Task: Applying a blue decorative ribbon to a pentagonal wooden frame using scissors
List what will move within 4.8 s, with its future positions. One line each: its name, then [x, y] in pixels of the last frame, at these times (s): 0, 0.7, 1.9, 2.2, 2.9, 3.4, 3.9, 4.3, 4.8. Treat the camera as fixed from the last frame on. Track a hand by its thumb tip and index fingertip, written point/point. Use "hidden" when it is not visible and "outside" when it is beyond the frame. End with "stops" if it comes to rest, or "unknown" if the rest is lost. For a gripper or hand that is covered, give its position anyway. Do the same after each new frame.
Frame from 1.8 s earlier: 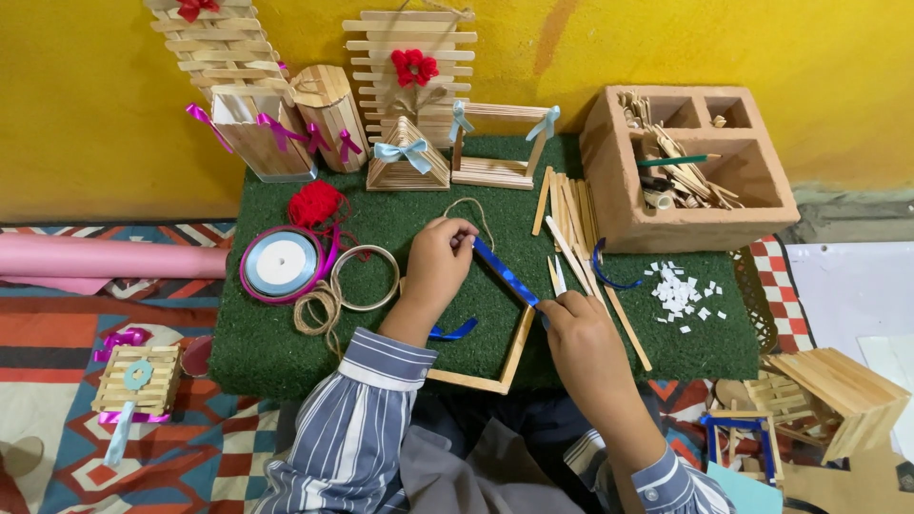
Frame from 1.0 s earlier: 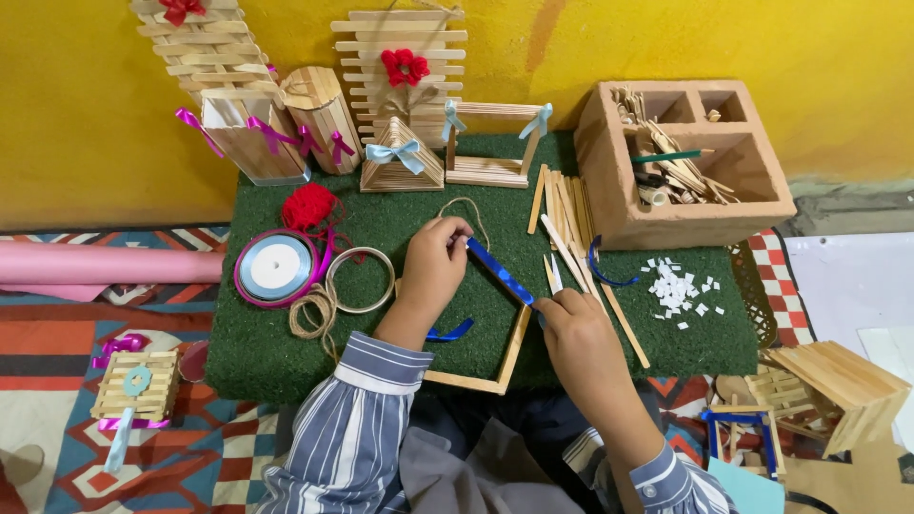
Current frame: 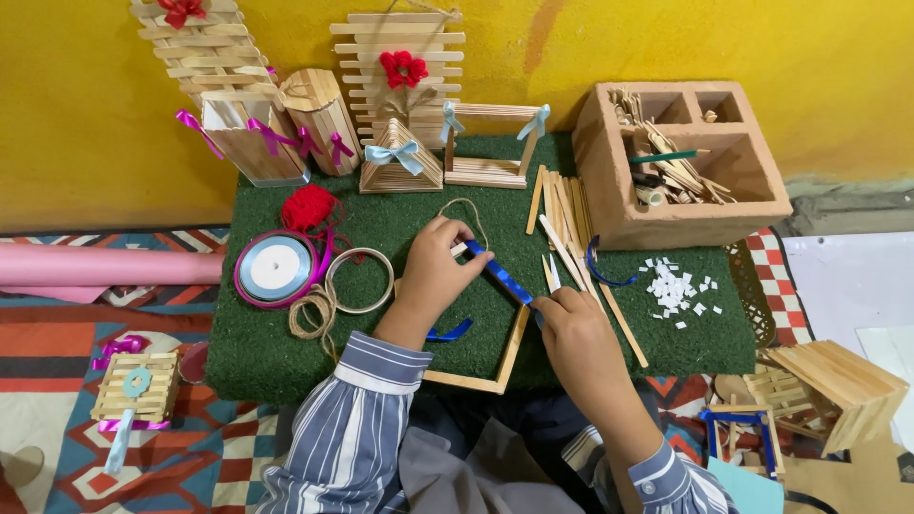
black-handled scissors: [553, 280] [553, 280] [553, 280] [553, 280] [553, 280] [559, 317] [608, 379] [559, 374] [534, 347]
small dark blue ribbon spool: [540, 317] [540, 317] [541, 320] [542, 323] [580, 319] [573, 313] stops
left hand: [484, 259]/[471, 242] [478, 251]/[471, 238] [519, 302]/[479, 265] [520, 303]/[477, 262] [518, 300]/[472, 252] [522, 295]/[476, 264] [520, 295]/[477, 266] [522, 292]/[478, 261] [522, 291]/[476, 258]
right hand: [549, 315]/[531, 305] [551, 317]/[533, 306] [546, 322]/[533, 310] [548, 325]/[533, 309] [574, 343]/[578, 307] [560, 350]/[578, 349] [630, 433]/[621, 396] [544, 430]/[567, 398] [517, 398]/[542, 369]

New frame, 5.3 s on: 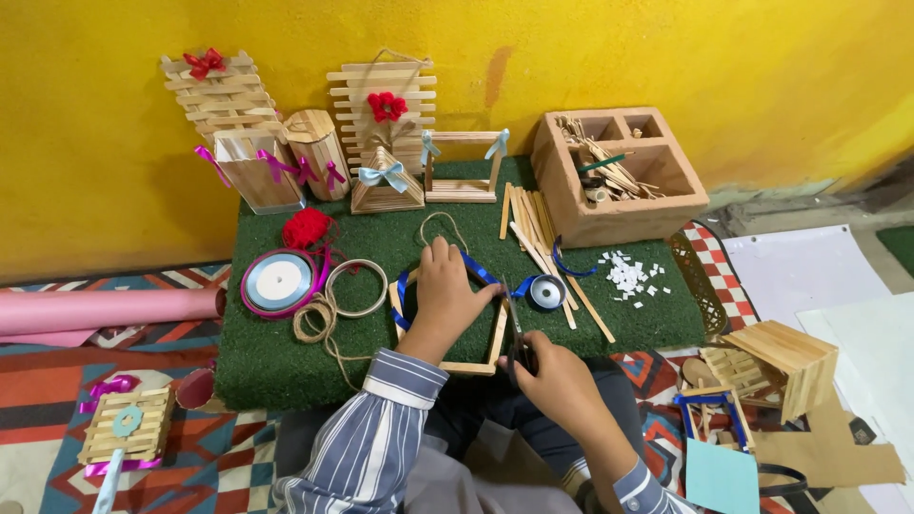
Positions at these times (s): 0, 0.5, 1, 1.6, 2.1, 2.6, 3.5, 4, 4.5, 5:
black-handled scissors: [516, 331] [511, 325] [513, 325] [522, 329] [533, 357] [542, 365] [531, 363] stops
blue ribbon strip: [478, 270] [480, 270] [480, 270] [489, 268] [497, 297] [492, 317] [482, 327] stops
left hand: [499, 286]/[459, 258] [497, 292]/[455, 251] [500, 293]/[455, 250] [490, 277]/[459, 250] [505, 310]/[502, 309] [506, 325]/[502, 322] [512, 340]/[496, 337] stops
right hand: [501, 362]/[523, 349] [499, 350]/[519, 334] [501, 350]/[519, 331] [517, 346]/[513, 345] [531, 384]/[525, 365] [555, 387]/[522, 372] [536, 391]/[521, 384] [539, 389]/[519, 385] [533, 396]/[522, 394] [533, 394]/[523, 392]

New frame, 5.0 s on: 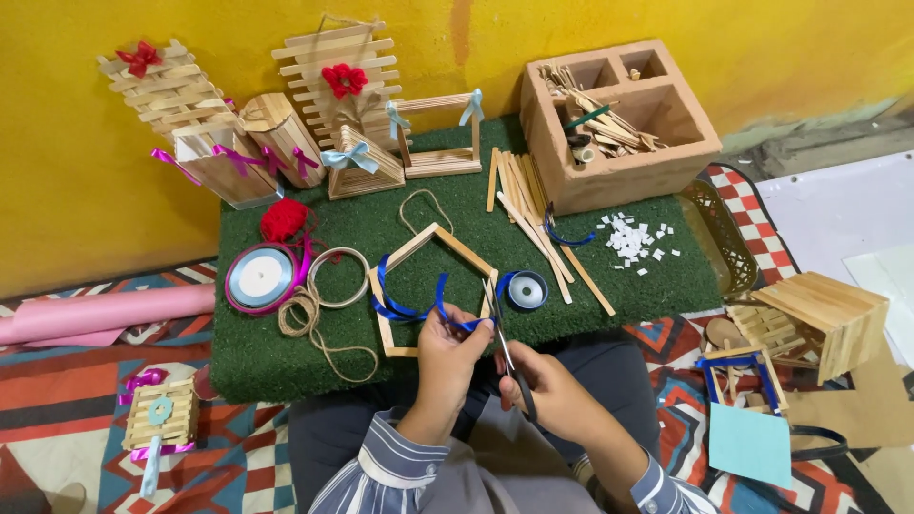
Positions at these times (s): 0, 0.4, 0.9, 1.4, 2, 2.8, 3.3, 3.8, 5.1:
black-handled scissors: [503, 346] [502, 344] [531, 400] [552, 397] [628, 337] [365, 289] [529, 215] [411, 307] [433, 189]
small dark blue ribbon spool: [526, 290] [526, 290] [526, 290] [526, 290] [515, 307] [255, 368] [347, 367] [369, 364] hidden
blue ribbon strip: [446, 314] [446, 315] [427, 249] [518, 232] [518, 232] [518, 232] hidden hidden hidden
bunch of blue ribbon strips: [390, 306] [390, 306] [390, 306] [390, 306] [390, 306] [389, 297] [522, 227] [536, 236] [536, 236]
blue ribbon strip: hidden hidden hidden hidden hidden hidden hidden [391, 337] [391, 249]
left hand: [484, 326]/[465, 323] [484, 327]/[464, 321] [446, 276]/[438, 241] [471, 260]/[463, 229] [519, 330]/[540, 307] [223, 375]/[225, 362] [334, 350]/[342, 345] [390, 355]/[386, 356] [362, 271]/[355, 279]
right hand: [500, 382]/[498, 377] [496, 389]/[499, 378] [580, 425]/[524, 432] [598, 429]/[543, 428] [590, 373]/[594, 337] [401, 310]/[382, 293] [528, 243]/[534, 210] [396, 346]/[399, 315] [428, 224]/[434, 209]

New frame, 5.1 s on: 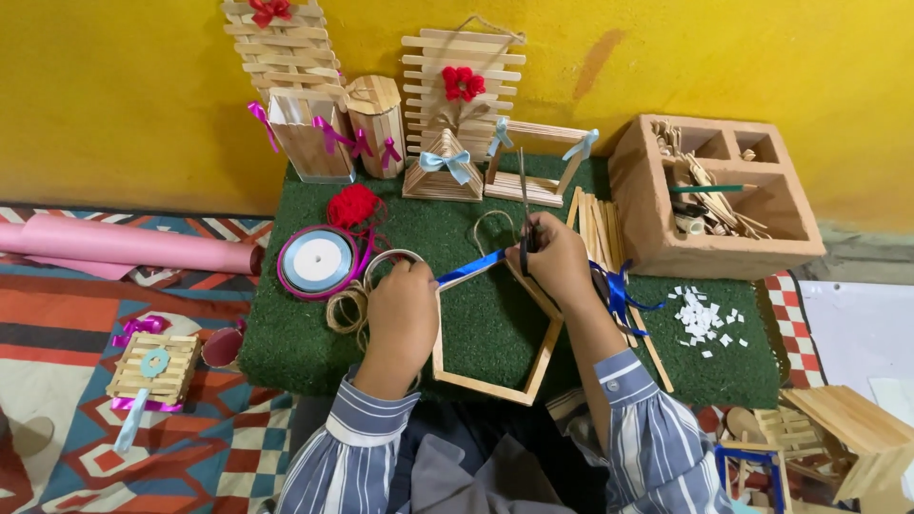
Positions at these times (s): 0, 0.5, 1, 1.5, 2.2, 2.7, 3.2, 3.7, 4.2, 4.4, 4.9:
black-handled scissors: [527, 217] [524, 215] [536, 215] [537, 282] [479, 341] [478, 338] [482, 340] [485, 344] [486, 349] [490, 352] [538, 359]
blue ribbon strip: [470, 267] [472, 269] [473, 266] [468, 262] [463, 280] [473, 295] [474, 297] [452, 328] [448, 331] [447, 344] [514, 352]
left hand: [436, 282]/[426, 289] [436, 285]/[429, 292] [432, 287]/[431, 292] [433, 286]/[430, 287] [439, 292]/[446, 287] [449, 301]/[454, 301] [449, 303]/[449, 304] [453, 304]/[452, 306] [456, 314]/[458, 314] [453, 315]/[456, 313] [302, 249]/[299, 233]
right hand: [512, 251]/[521, 237] [512, 254]/[519, 232] [518, 247]/[529, 226] [511, 314]/[515, 307] [467, 380]/[477, 356] [467, 382]/[475, 357] [472, 386]/[480, 365] [474, 389]/[485, 370] [474, 399]/[485, 377] [475, 398]/[488, 378] [554, 409]/[530, 385]

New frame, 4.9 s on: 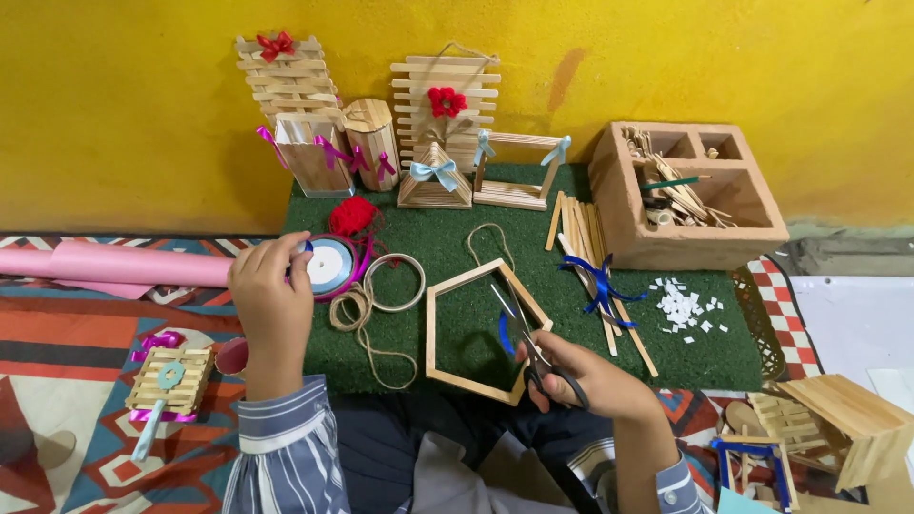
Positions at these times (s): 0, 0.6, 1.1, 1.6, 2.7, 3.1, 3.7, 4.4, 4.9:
black-handled scissors: [526, 337] [516, 360] [584, 347] [578, 310] [568, 296] [568, 296] [568, 296] [568, 296] [565, 304]
white tape roll: [394, 283] [394, 283] [394, 283] [394, 283] [398, 279] [392, 263] [354, 241] [502, 352] [476, 391]
pentagonal wooden frame: [486, 333] [486, 333] [486, 333] [487, 313] stops
blue ribbon strip: [504, 333] [477, 357] [467, 339] [484, 335] [510, 330] stops
left hand: [309, 247]/[306, 233] [479, 354]/[493, 313] [449, 342]/[464, 337] [466, 342]/[473, 331] [404, 316]/[398, 289] [400, 288]/[398, 287] [355, 276]/[355, 267] [497, 409]/[496, 363] [469, 410]/[468, 375]
right hand: [541, 380]/[522, 365] [563, 389]/[500, 357] [564, 381]/[585, 349] [559, 340]/[585, 329] [529, 313]/[523, 310] [550, 300]/[544, 283] [549, 322]/[540, 316] [506, 392]/[509, 371] [580, 341]/[587, 324]

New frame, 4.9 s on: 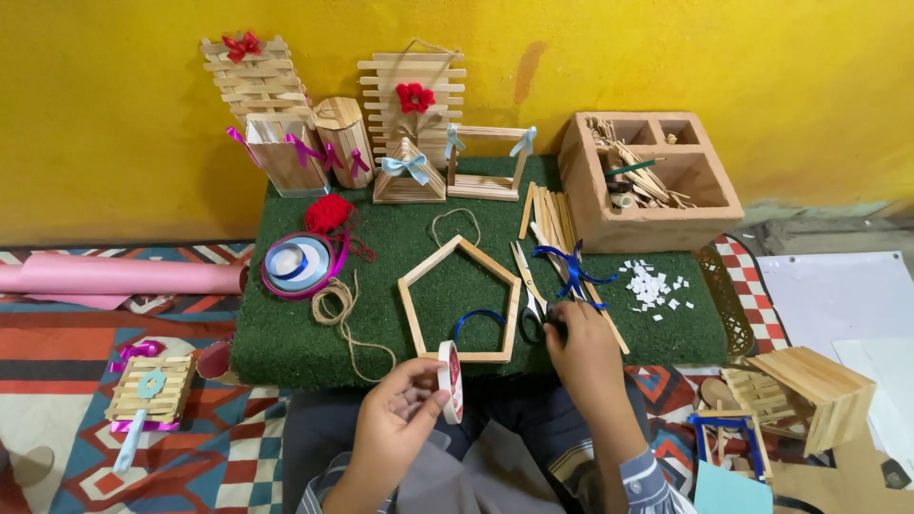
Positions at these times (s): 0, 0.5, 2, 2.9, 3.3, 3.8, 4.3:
black-handled scissors: [533, 293] [538, 306] [485, 406] [548, 314] [520, 282] stops
white tape roll: [450, 381] [434, 387] [441, 425] [445, 419] [453, 415] [431, 372] [384, 299]
left hand: [445, 401]/[443, 367] [434, 395]/[433, 361] [452, 421]/[462, 393] [444, 415]/[448, 371] [450, 402]/[454, 360] [440, 395]/[415, 327] [417, 310]/[415, 284]
right hand: [551, 329]/[556, 312] [551, 338]/[552, 321] [513, 469]/[510, 411] [535, 340]/[575, 341] [504, 342]/[497, 332] [498, 338]/[496, 328] [505, 310]/[498, 292]

